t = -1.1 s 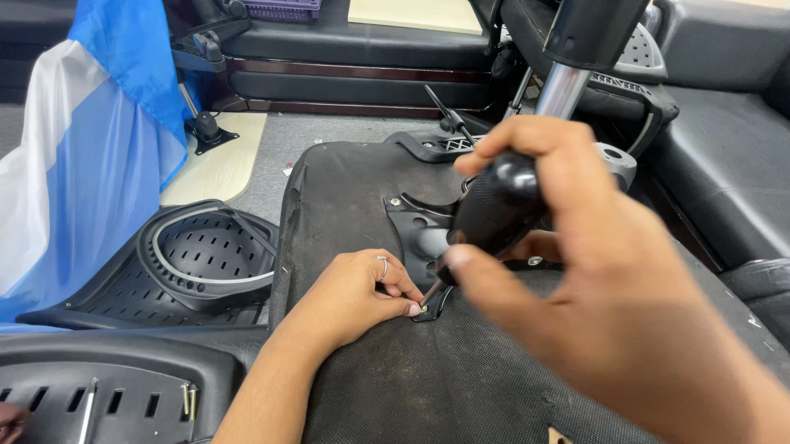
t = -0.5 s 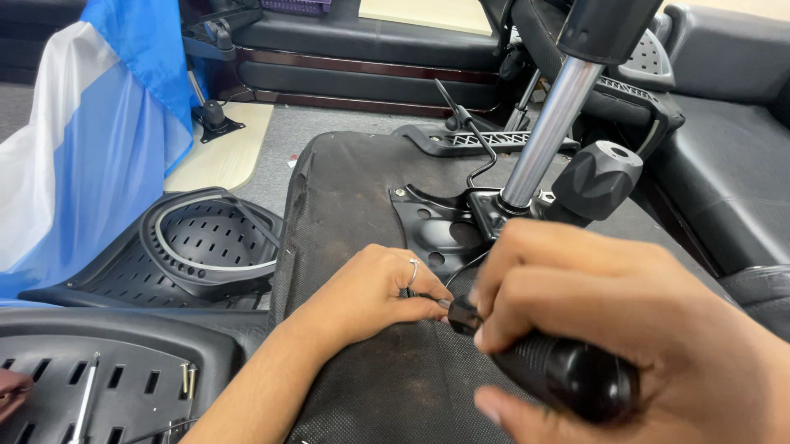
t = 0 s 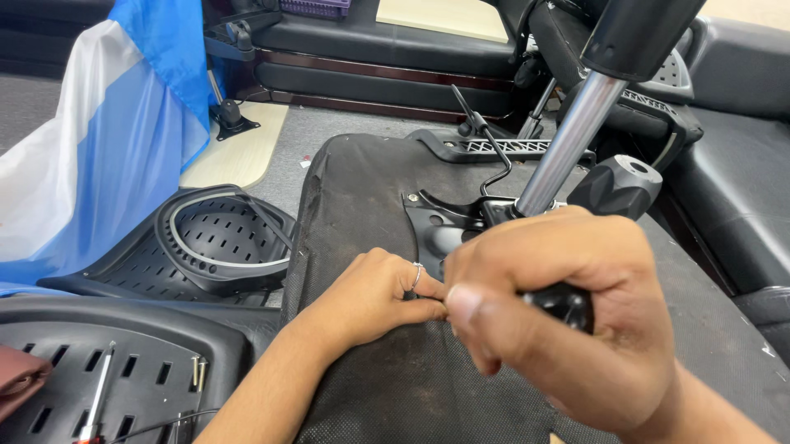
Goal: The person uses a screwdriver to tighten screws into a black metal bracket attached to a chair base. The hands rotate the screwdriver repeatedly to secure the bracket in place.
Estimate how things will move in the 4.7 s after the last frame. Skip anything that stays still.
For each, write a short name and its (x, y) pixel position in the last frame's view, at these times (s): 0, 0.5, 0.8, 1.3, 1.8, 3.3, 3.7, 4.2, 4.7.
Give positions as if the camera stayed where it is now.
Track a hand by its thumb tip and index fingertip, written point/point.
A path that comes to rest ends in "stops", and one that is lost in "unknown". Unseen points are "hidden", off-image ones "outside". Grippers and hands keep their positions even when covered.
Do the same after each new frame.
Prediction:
black-handled screwdriver: (543, 308) (536, 281) (499, 267) (477, 247) (489, 292) (515, 272) (518, 259) (528, 267) (530, 260)
left hand: (437, 314)/(450, 297) (440, 316)/(450, 302) (439, 309)/(448, 302) (444, 311)/(435, 308) (437, 309)/(444, 294) (461, 307)/(455, 315) (458, 311)/(457, 310) (459, 299)/(467, 293) (467, 303)/(471, 299)
right hand: (472, 303)/(494, 357) (492, 235)/(492, 243) (486, 321)/(467, 221) (431, 281)/(469, 191) (448, 341)/(458, 240) (510, 299)/(497, 200) (480, 278)/(493, 226) (481, 282)/(523, 191) (513, 289)/(513, 211)

